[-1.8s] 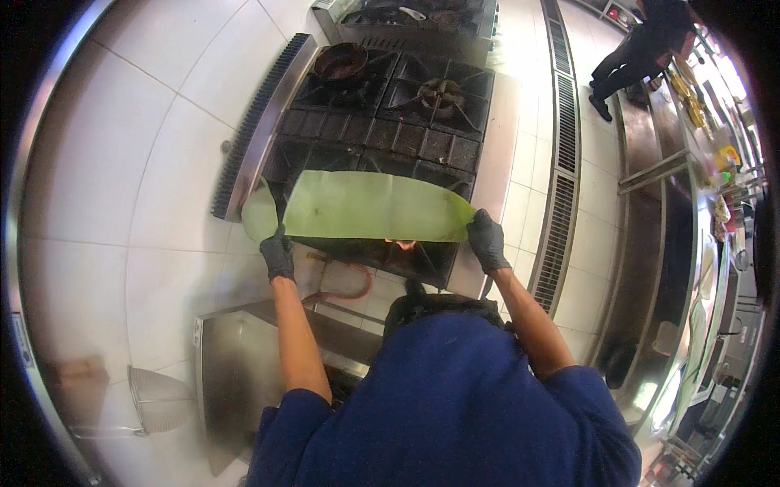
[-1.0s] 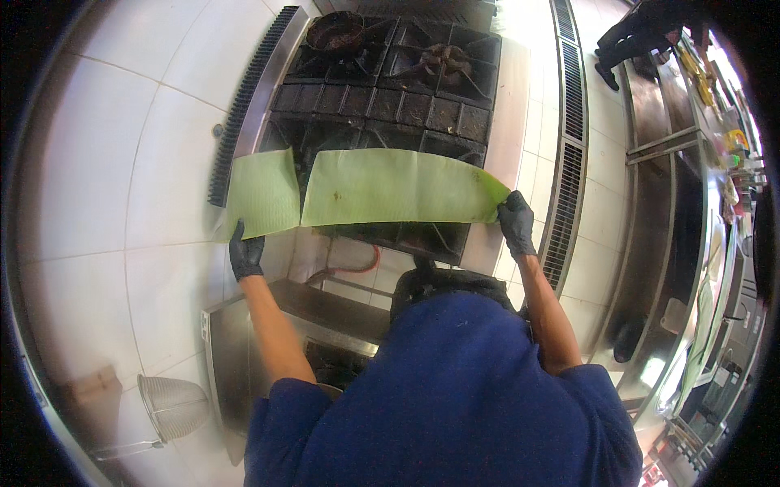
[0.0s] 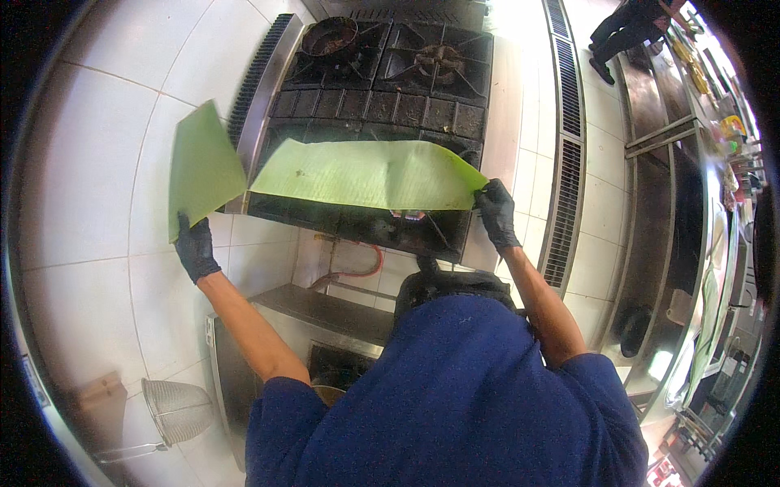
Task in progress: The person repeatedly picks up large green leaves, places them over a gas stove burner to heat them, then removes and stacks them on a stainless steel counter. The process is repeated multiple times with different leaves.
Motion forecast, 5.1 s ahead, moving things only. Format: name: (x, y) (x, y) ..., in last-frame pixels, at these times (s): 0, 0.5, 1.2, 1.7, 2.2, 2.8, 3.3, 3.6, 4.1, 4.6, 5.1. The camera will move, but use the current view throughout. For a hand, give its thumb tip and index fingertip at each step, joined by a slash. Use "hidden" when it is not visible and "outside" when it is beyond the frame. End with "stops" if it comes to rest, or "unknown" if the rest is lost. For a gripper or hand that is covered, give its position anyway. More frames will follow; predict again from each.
large green banana leaf: (283, 170) (291, 175) (310, 174) (348, 179) (366, 181) (378, 174) (386, 182) (420, 179) (449, 168) (453, 184) (463, 190)
left hand: (184, 211)/(181, 206) (217, 206)/(208, 201) (230, 208)/(226, 203) (270, 214)/(265, 205) (257, 211)/(264, 202) (248, 192)/(243, 182) (257, 187)/(245, 179) (281, 187)/(269, 178) (314, 163)/(310, 152) (306, 186)/(290, 172) (312, 190)/(302, 177)
right hand: (479, 193)/(482, 193) (461, 198)/(463, 191) (487, 208)/(494, 209) (530, 226)/(533, 228) (541, 228)/(544, 230) (545, 229)/(548, 230) (556, 231)/(557, 233) (574, 244)/(575, 247) (574, 251)/(577, 254) (592, 253)/(594, 256) (612, 257)/(613, 258)

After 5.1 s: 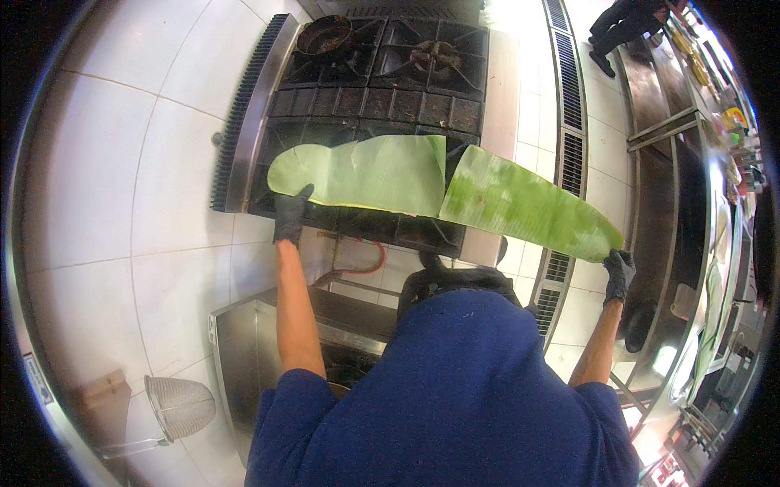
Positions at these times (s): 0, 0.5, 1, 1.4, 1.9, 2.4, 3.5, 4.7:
large green banana leaf: (461, 185) (469, 187) (467, 193) (466, 194) (473, 200) (496, 211) (504, 228) (545, 208)
left hand: (310, 187)/(301, 175) (291, 200)/(287, 193) (287, 198)/(286, 188) (287, 205)/(286, 200) (299, 207)/(296, 203) (478, 287)/(490, 271) (492, 240)/(486, 233) (523, 215)/(521, 217)
right hand: (614, 251)/(615, 252) (614, 255)/(616, 258) (618, 257)/(621, 261) (621, 258)/(622, 261) (630, 262)/(631, 266) (631, 272)/(634, 272) (631, 261)/(634, 266) (643, 268)/(646, 273)

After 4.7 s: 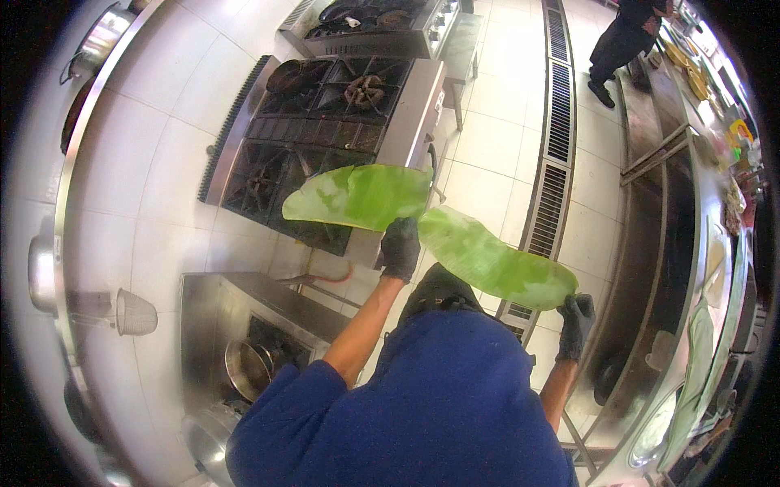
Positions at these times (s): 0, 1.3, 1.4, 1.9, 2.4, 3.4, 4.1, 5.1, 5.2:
large green banana leaf: (429, 219) (689, 227) (709, 232) (757, 238) (742, 289) (735, 301) (726, 301) (725, 328) (725, 328)
left hand: (412, 226)/(411, 228) (660, 186)/(661, 184) (686, 188)/(687, 185) (753, 201)/(753, 200) (737, 256)/(738, 253) (732, 230)/(734, 227) (734, 221)/(733, 219) (696, 325)/(692, 324) (695, 326)/(691, 324)
right hand: (570, 298)/(573, 304) (691, 354)/(690, 360) (702, 356)/(701, 361) (740, 353)/(739, 357) (718, 384)/(716, 387) (696, 400)/(698, 401) (689, 400)/(689, 406) (665, 394)/(657, 401) (665, 394)/(657, 402)

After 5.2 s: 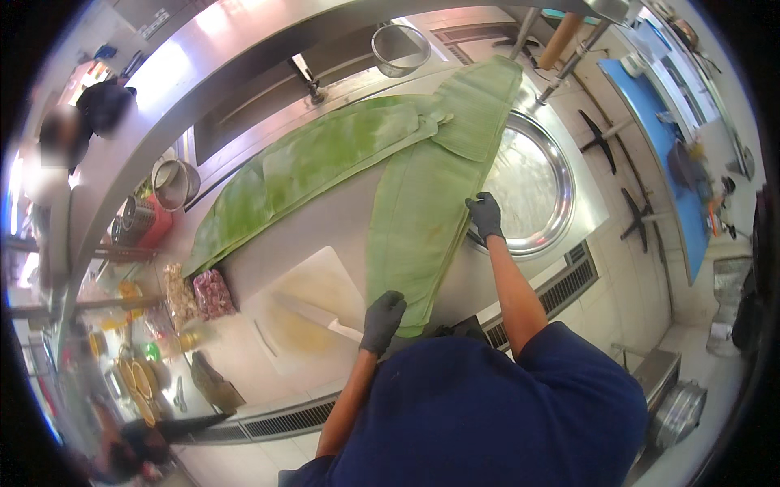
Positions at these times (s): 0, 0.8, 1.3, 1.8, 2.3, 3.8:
large green banana leaf: (433, 189) (441, 163) (446, 165) (437, 170) (427, 198) (392, 395)
left hand: (405, 302)/(401, 297) (410, 304)/(394, 288) (409, 302)/(394, 288) (460, 244)/(470, 234) (413, 237)/(410, 225) (356, 483)/(325, 454)
right hand: (467, 201)/(477, 197) (466, 156)/(472, 157) (472, 128)/(471, 132) (467, 181)/(460, 178) (461, 223)/(453, 228) (478, 178)/(463, 159)

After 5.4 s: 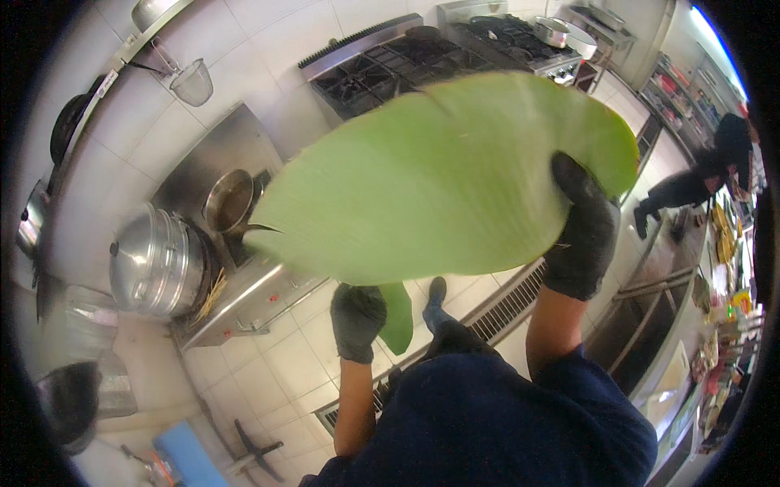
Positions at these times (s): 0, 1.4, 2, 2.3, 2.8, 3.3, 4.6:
large green banana leaf: (402, 201) (341, 77) (348, 90) (349, 87) (352, 87) (356, 88) (367, 96)
left hand: (351, 285)/(358, 277) (323, 88)/(320, 91) (328, 103)/(327, 103) (329, 99)/(328, 100) (334, 95)/(328, 101) (338, 97)/(329, 103) (326, 93)/(329, 88)
right hand: (560, 169)/(561, 136) (426, 140)/(431, 142) (423, 157)/(427, 163) (427, 158)/(429, 163) (429, 161)/(430, 168) (434, 168)/(433, 174) (441, 172)/(449, 179)

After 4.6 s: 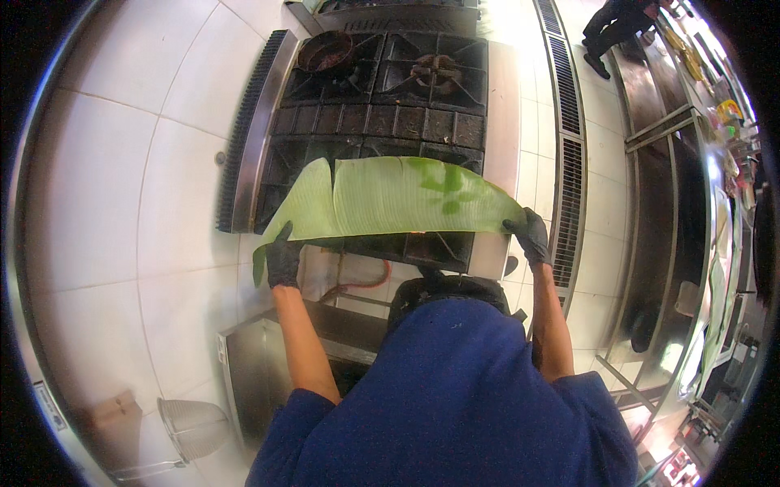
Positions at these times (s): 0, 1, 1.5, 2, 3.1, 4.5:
large green banana leaf: (347, 197) (375, 194) (385, 185) (398, 190) (446, 186) (468, 210)
left hand: (294, 234)/(286, 223) (260, 216)/(255, 208) (262, 208)/(260, 198) (266, 195)/(263, 192) (309, 194)/(305, 182) (297, 211)/(295, 208)
right hand: (508, 220)/(515, 218) (533, 235)/(539, 230) (541, 238)/(544, 237) (548, 243)/(553, 238) (583, 263)/(584, 262) (608, 281)/(611, 278)

